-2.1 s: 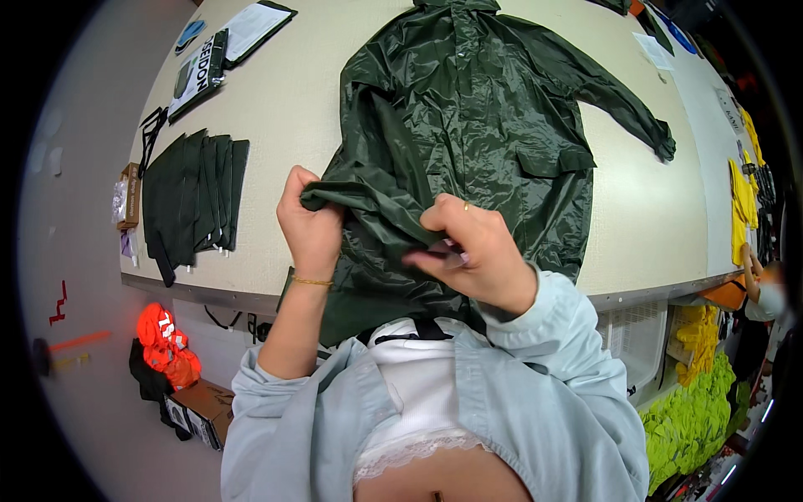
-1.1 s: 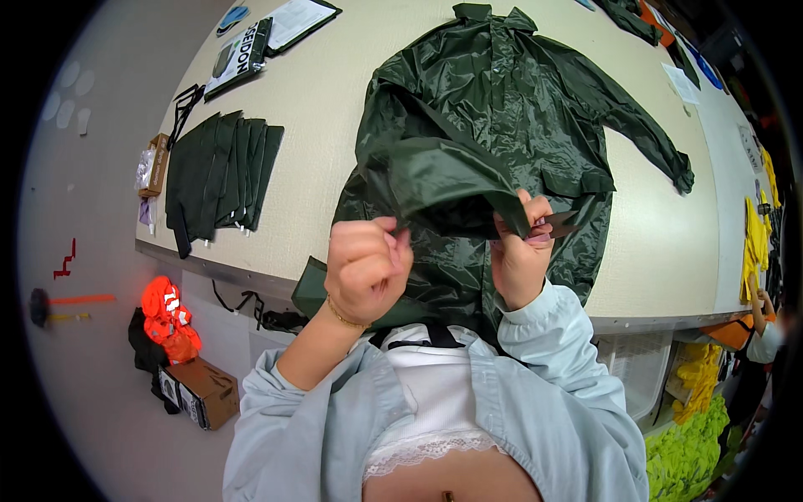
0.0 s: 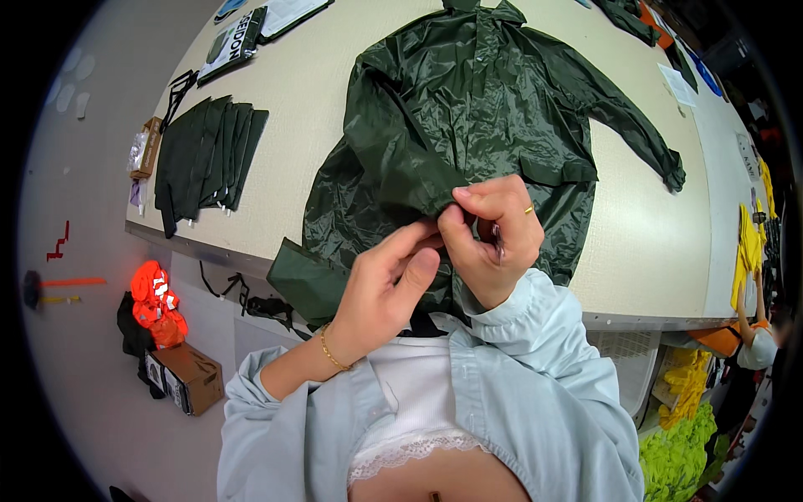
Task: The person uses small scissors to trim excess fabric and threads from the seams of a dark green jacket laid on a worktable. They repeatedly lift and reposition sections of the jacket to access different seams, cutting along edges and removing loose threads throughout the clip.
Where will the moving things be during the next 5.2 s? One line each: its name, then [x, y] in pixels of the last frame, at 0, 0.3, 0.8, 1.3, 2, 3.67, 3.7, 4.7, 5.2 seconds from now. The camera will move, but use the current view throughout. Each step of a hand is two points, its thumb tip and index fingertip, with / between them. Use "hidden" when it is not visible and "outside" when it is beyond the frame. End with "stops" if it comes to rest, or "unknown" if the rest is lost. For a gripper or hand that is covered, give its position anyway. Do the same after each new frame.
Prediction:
dark green rain jacket: [467, 144] [467, 150] [466, 159] [461, 157] [458, 151] [520, 103] [519, 101] [449, 177] [469, 162]
small pink-handled thread snips: [497, 238] [482, 270] [468, 217] [467, 218] [462, 215] hidden hidden [516, 321] [592, 245]
left hand: [430, 250]/[441, 224] [400, 216]/[416, 194] [425, 218]/[419, 196] [434, 227]/[427, 209] [436, 227]/[429, 216] [531, 187]/[531, 129] [517, 181]/[519, 135] [428, 226]/[438, 200] [498, 248]/[513, 224]
right hand: [452, 202]/[466, 201] [439, 227]/[455, 223] [482, 229]/[462, 193] [492, 228]/[464, 198] [489, 225]/[465, 194] [511, 182]/[510, 148] [498, 192]/[497, 160] [473, 313]/[490, 284] [572, 224]/[546, 216]

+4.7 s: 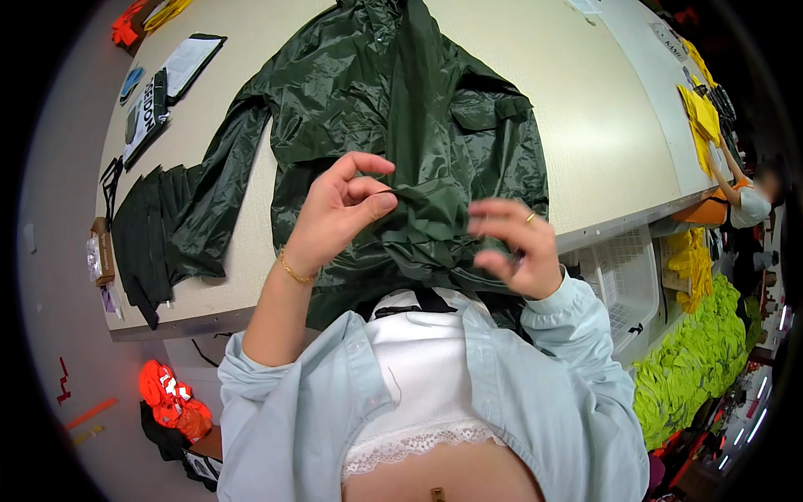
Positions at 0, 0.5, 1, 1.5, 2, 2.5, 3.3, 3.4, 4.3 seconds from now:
dark green rain jacket: [395, 144] [408, 124] [412, 117] [415, 108] [415, 112] [413, 108] [407, 110] [407, 111] [416, 111]
small pink-handled thread snips: [516, 255] [555, 157] [557, 159] [537, 172] [525, 177] [529, 174] [560, 179] [556, 163] [527, 165]
left hand: [393, 198]/[393, 170] [468, 191]/[473, 165] [478, 185]/[486, 163] [479, 189]/[471, 126] [484, 197]/[482, 124] [487, 185]/[482, 124] [484, 181]/[482, 133] [477, 176]/[473, 131] [481, 178]/[480, 115]
right hand: [471, 265]/[475, 230] [528, 146]/[500, 147] [531, 150]/[508, 149] [538, 181]/[525, 138] [531, 183]/[511, 154] [532, 176]/[520, 143] [527, 168]/[518, 160] [538, 177]/[530, 144] [546, 176]/[520, 138]

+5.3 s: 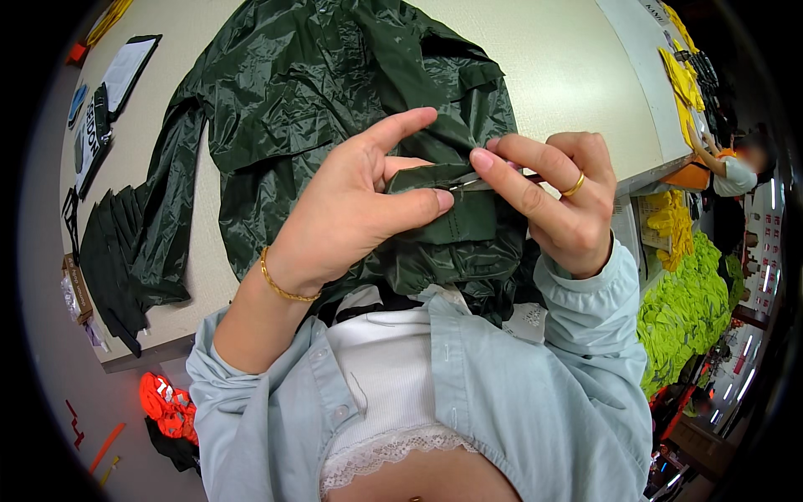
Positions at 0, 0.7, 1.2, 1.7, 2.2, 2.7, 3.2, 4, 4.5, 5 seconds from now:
dark green rain jacket: [341, 115] [341, 114] [339, 115] [338, 114] [337, 114] [337, 113] [334, 99] [343, 159] [351, 147] [363, 130]
small pink-handled thread snips: [492, 179] [495, 178] [501, 172] [515, 169] [498, 180] [495, 177] [555, 140] [528, 140] [573, 163] [551, 213]
left hand: [437, 204]/[435, 123] [429, 210]/[433, 122] [431, 216]/[436, 116] [437, 193]/[427, 119] [445, 211]/[433, 116] [446, 209]/[435, 114] [354, 99]/[380, 97] [322, 68]/[361, 75] [370, 122]/[365, 58] [406, 168]/[385, 80]
right hand: [512, 189]/[480, 157] [515, 186]/[490, 150] [510, 187]/[481, 150] [521, 178]/[496, 141] [510, 187]/[479, 158] [514, 184]/[487, 155] [514, 128]/[475, 125] [526, 89]/[499, 82] [542, 123]/[544, 107] [521, 190]/[532, 183]

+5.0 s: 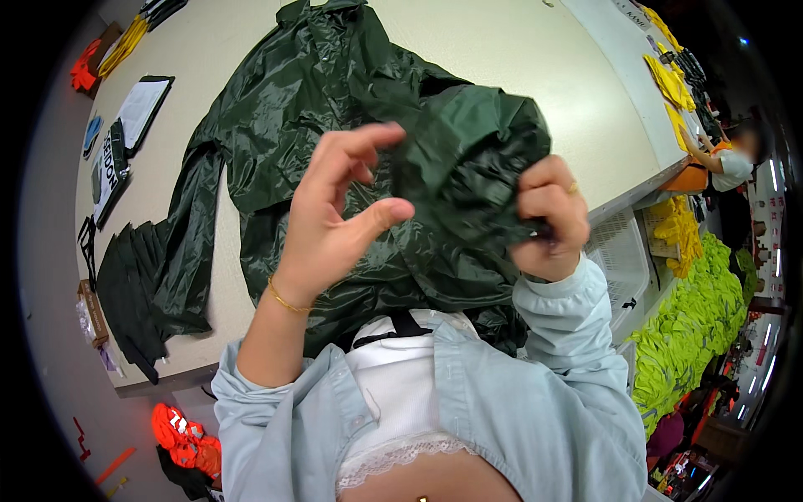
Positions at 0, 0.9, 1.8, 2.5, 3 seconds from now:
dark green rain jacket: [370, 176] [363, 155] [358, 146] [371, 138] [369, 139]
small pink-handled thread snips: [537, 233] [507, 177] hidden [246, 289] [221, 294]
left hand: [407, 206]/[385, 132] [413, 263]/[405, 264] [319, 286]/[294, 260] [177, 218]/[163, 203] [248, 108]/[250, 113]
right hand: [508, 216]/[514, 208] [469, 174]/[479, 171] [465, 180]/[447, 156] [253, 296]/[238, 276] [377, 383]/[383, 370]

